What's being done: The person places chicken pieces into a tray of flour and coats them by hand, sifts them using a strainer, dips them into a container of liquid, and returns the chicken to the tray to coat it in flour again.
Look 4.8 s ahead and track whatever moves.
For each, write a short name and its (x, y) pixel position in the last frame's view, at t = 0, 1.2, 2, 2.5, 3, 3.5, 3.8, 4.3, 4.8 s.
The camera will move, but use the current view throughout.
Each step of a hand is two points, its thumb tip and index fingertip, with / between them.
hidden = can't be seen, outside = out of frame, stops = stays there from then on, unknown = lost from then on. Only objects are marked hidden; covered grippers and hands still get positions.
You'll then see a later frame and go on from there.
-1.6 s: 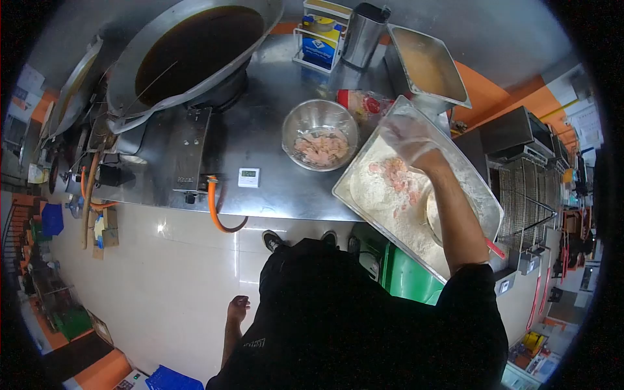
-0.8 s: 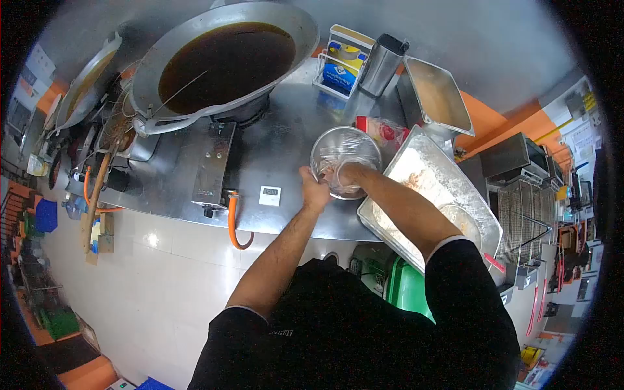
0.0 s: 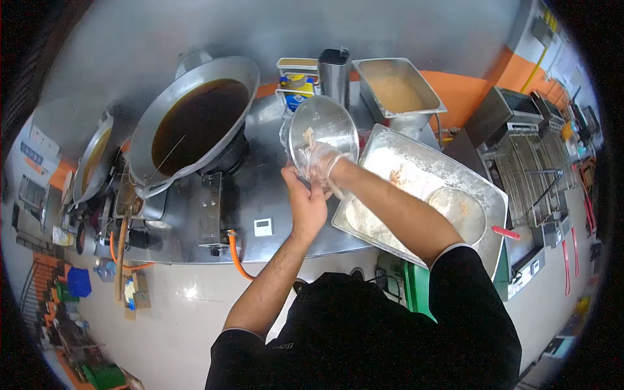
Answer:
round steel bowl: (323, 136) (368, 147) (372, 150) (369, 153) (304, 161) (305, 179) stops
bunch of raw chicken pieces: (315, 162) (409, 219) (409, 219) (409, 219) (397, 195) (388, 195) stops
left hand: (316, 178)/(304, 167) (350, 184)/(339, 171) (349, 190)/(339, 173) (351, 191)/(341, 177) (301, 188)/(292, 180) (299, 204)/(294, 201) (296, 231)/(294, 225) (283, 334)/(279, 331) (292, 344)/(288, 343)
right hand: (297, 159)/(295, 163) (355, 162)/(356, 154) (352, 176)/(355, 174) (357, 181)/(356, 180) (386, 219)/(389, 197) (384, 211)/(387, 180) (378, 205)/(377, 183) (374, 209)/(368, 182) (397, 211)/(377, 184)

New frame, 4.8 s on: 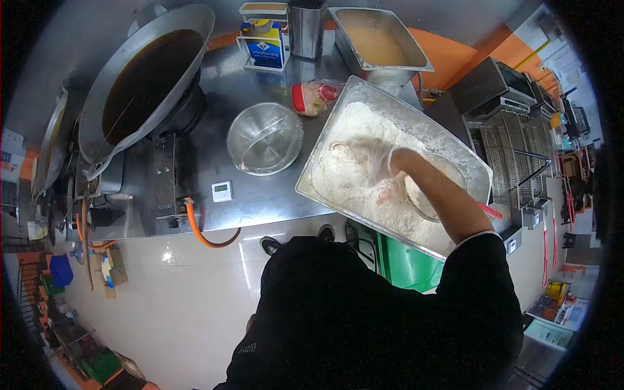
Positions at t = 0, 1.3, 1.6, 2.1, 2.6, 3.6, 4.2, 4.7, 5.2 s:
bunch of raw chicken pieces: (361, 158) (373, 171) (361, 157) (362, 154) (353, 150) (363, 166) (359, 160) (368, 161) (365, 162)
right hand: (371, 175)/(350, 143) (378, 176)/(365, 146) (362, 166)/(367, 130) (370, 164)/(369, 150) (354, 156)/(354, 133) (375, 180)/(356, 150) (367, 172)/(339, 146) (367, 149)/(366, 139) (368, 174)/(350, 149)

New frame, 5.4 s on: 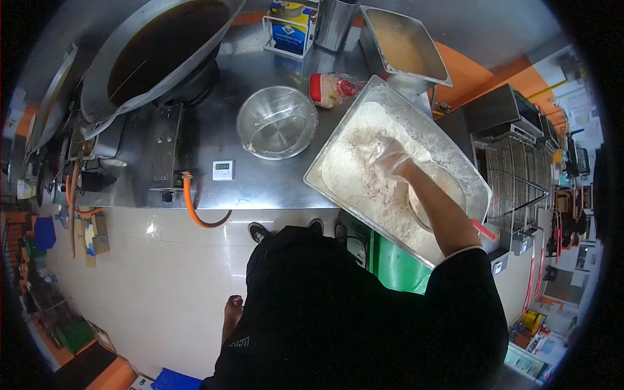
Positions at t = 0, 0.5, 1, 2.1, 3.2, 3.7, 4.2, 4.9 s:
bunch of raw chicken pieces: (377, 168) (373, 168) (380, 171) (376, 167) (393, 181) (392, 179) (397, 179) (428, 214)
left hand: (241, 299)/(240, 297) (238, 297)/(238, 294) (238, 297)/(238, 295) (237, 296)/(236, 292) (232, 291)/(230, 287) (232, 291)/(231, 288) (235, 290)/(233, 287) (232, 296)/(231, 293)
right hand: (370, 169)/(360, 145) (375, 182)/(362, 154) (383, 156)/(382, 140) (380, 170)/(365, 139) (411, 147)/(412, 129) (416, 153)/(412, 139) (409, 196)/(402, 164) (437, 200)/(438, 186)

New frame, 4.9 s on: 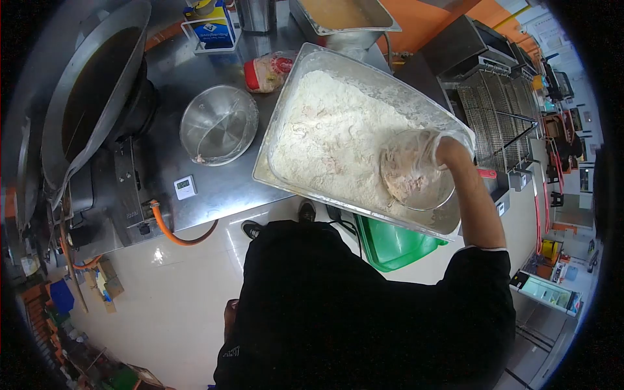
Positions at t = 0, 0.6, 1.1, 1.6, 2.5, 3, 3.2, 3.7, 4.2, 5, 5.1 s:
bunch of raw chicken pieces: (408, 174) (412, 167) (412, 167) (412, 167) (412, 167) (412, 170) (418, 165) stops
left hand: (239, 302)/(237, 299) (234, 300)/(234, 297) (230, 296)/(230, 292) (238, 298)/(233, 295) (236, 262)/(234, 260) (226, 283)/(226, 281) (227, 281)/(228, 279) (232, 290)/(228, 287) (226, 287)/(226, 283) (228, 289)/(228, 286) (231, 292)/(230, 289)
right hand: (410, 158)/(409, 142) (389, 142)/(392, 138) (347, 124)/(348, 116) (303, 126)/(301, 113) (309, 148)/(309, 139) (397, 170)/(393, 157) (357, 175)/(366, 160) (295, 149)/(295, 141) (323, 134)/(322, 125) (299, 150)/(296, 136) (311, 145)/(307, 132)

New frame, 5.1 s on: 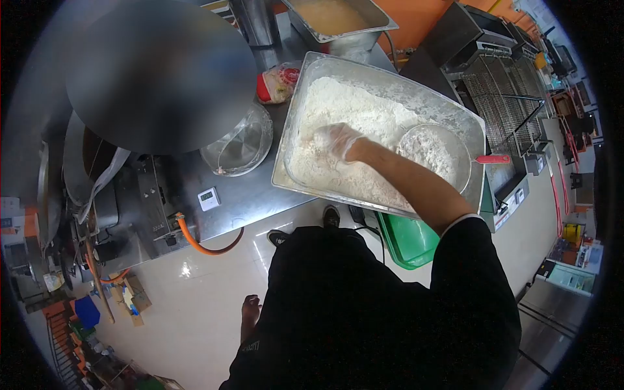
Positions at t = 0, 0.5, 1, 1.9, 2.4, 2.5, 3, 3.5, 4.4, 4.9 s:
left hand: (258, 298)/(258, 296) (257, 296)/(256, 293) (250, 295)/(249, 291) (255, 299)/(254, 295) (256, 299)/(256, 296) (256, 303)/(256, 299) (254, 299)/(255, 296) (250, 294)/(249, 291) (254, 298)/(253, 295) (246, 296)/(246, 292)
right hand: (325, 149)/(321, 137) (437, 145)/(434, 130) (324, 170)/(331, 152) (367, 143)/(361, 133) (353, 138)/(347, 135) (352, 137)/(349, 135) (426, 143)/(431, 136) (381, 155)/(371, 141) (402, 136)/(405, 126) (349, 143)/(351, 129)

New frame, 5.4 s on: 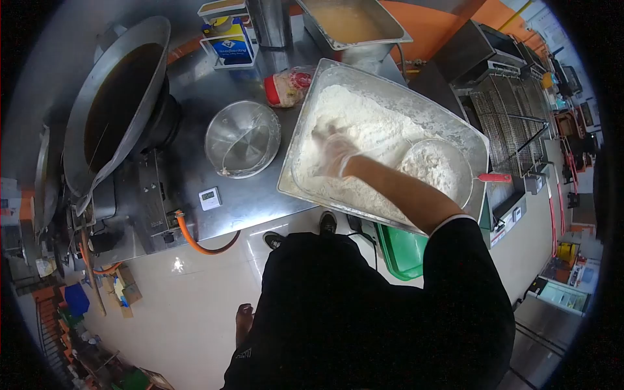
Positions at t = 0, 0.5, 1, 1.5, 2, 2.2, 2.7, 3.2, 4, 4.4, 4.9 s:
mesh strainer with red handle: (436, 175) (436, 175) (436, 175) (436, 175) (436, 175) (434, 178) (416, 157) (402, 135) (395, 163) stops
bunch of raw chicken pieces: (429, 171) (429, 171) (429, 171) (429, 171) (429, 171) (433, 183) (414, 154) (407, 142) (395, 163) stops
left hand: (250, 308)/(249, 303) (248, 304)/(248, 300) (246, 304)/(246, 301) (247, 303)/(246, 299) (248, 300)/(248, 296) (246, 294)/(246, 291) (246, 291)/(245, 287) (244, 291)/(242, 287) (242, 287)/(241, 283) (246, 297)/(246, 294) (247, 302)/(246, 299)
right hand: (316, 164)/(319, 134) (354, 135)/(354, 132) (374, 136)/(371, 126) (350, 149)/(352, 148) (439, 160)/(443, 155) (464, 162)/(467, 154) (452, 159)/(454, 151) (430, 139)/(426, 140) (429, 145)/(430, 138) (368, 77)/(373, 76) (393, 103)/(397, 99)

